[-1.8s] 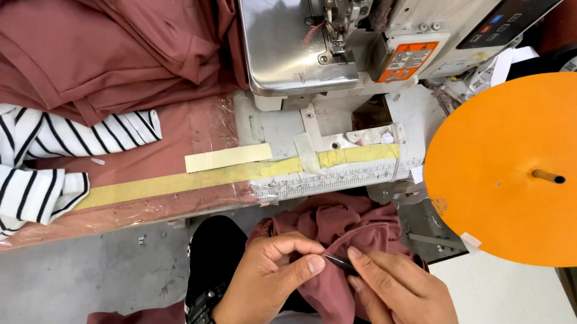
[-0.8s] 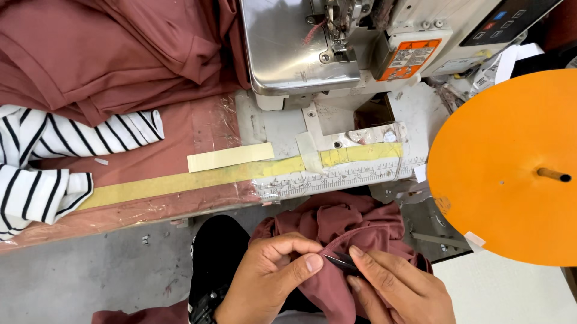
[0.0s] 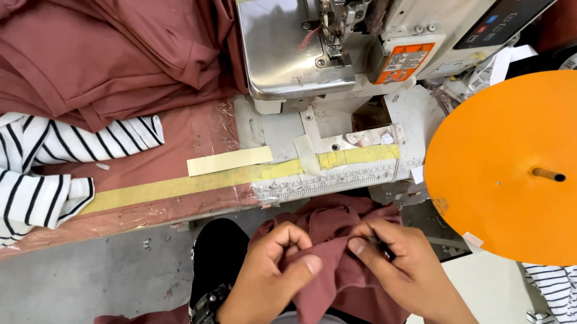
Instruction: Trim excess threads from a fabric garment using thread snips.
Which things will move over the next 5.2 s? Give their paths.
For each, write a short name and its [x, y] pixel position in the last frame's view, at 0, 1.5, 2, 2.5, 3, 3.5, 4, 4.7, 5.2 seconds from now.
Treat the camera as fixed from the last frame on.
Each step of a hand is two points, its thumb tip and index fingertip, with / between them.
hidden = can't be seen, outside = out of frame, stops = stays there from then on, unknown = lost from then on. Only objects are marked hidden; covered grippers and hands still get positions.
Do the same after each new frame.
black thread snips: [385, 251] [359, 262] [356, 262] [354, 261] [353, 261] [353, 261] [355, 258] [379, 256] [385, 252]
left hand: [313, 264]/[310, 259] [319, 258]/[326, 249] [319, 259]/[324, 245] [320, 261]/[326, 247] [317, 257]/[323, 243] [317, 257]/[322, 242] [320, 257]/[327, 245] [318, 271]/[317, 261] [320, 269]/[323, 261]
right hand: [354, 247]/[354, 249] [356, 281]/[361, 243] [353, 281]/[356, 245] [350, 281]/[354, 246] [350, 280]/[354, 248] [350, 280]/[354, 248] [351, 275]/[352, 245] [352, 263]/[353, 262] [359, 255]/[360, 262]

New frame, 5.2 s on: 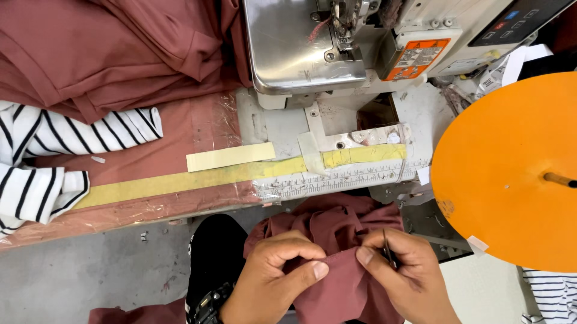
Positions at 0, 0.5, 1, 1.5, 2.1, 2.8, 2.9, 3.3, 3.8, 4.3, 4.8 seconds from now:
black thread snips: [389, 254] [359, 272] [358, 270] [357, 268] [352, 265] [352, 264] [356, 256] [359, 262] [359, 264] [353, 264] [353, 260]
right hand: [362, 256]/[363, 263] [356, 295]/[356, 253] [353, 292]/[357, 252] [351, 293]/[352, 252] [352, 288]/[348, 251] [356, 280]/[346, 247] [358, 279]/[351, 246] [352, 285]/[354, 248] [353, 286]/[355, 249] [352, 287]/[346, 250] [345, 278]/[347, 243]

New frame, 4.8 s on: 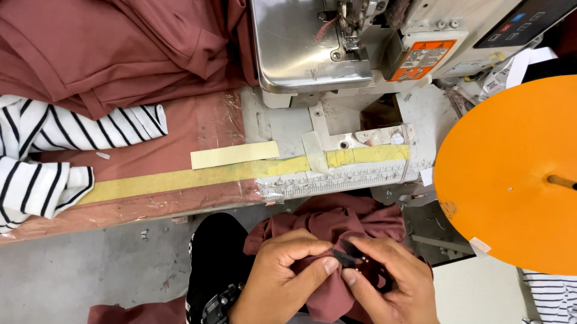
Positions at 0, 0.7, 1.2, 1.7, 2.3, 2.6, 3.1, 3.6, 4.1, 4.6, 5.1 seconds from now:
black thread snips: [356, 260] [354, 260] [353, 260] [358, 259] [396, 264] [383, 276] [378, 294] [383, 283] outside [371, 284] [340, 315]
dusty rose fabric garment: [336, 245] [337, 246] [336, 245] [337, 246] [341, 250] [344, 248] [357, 248] [354, 252] [359, 259] [354, 259] [359, 254]
left hand: [331, 267]/[336, 255] [330, 264]/[341, 257] [332, 264]/[340, 260] [337, 268]/[345, 261] [336, 268]/[338, 259] [343, 270]/[335, 257] [352, 266]/[353, 243] [335, 253]/[339, 244] [335, 254]/[334, 242] [339, 252]/[335, 243] [345, 253]/[339, 248]
right hand: [348, 277]/[350, 243] [358, 275]/[349, 246] [356, 275]/[349, 245] [369, 276]/[355, 248] [364, 266]/[352, 233] [362, 273]/[353, 260] [356, 303]/[351, 300] [356, 298]/[349, 296] outside [350, 285]/[349, 261] [330, 307]/[326, 307]

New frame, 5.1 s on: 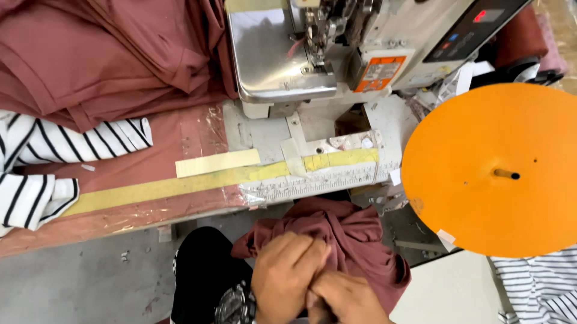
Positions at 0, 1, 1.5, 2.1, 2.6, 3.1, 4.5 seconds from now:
black thread snips: [326, 310] [444, 264] [354, 258] [367, 255] [342, 264] [337, 267] [338, 266]
dusty rose fabric garment: [339, 248] [338, 256] [324, 261] [320, 259] [317, 255] [317, 251] [316, 249]
left hand: [327, 248]/[321, 245] [305, 258]/[297, 245] [304, 273]/[309, 260] [293, 271]/[296, 269] [304, 267]/[310, 268] [306, 270]/[310, 265] [304, 270]/[311, 258]
right hand: [317, 305]/[313, 303] [443, 275]/[449, 243] [328, 266]/[325, 265] [341, 266]/[339, 268] [339, 281]/[340, 242] [340, 285]/[337, 251] [340, 286]/[336, 250]

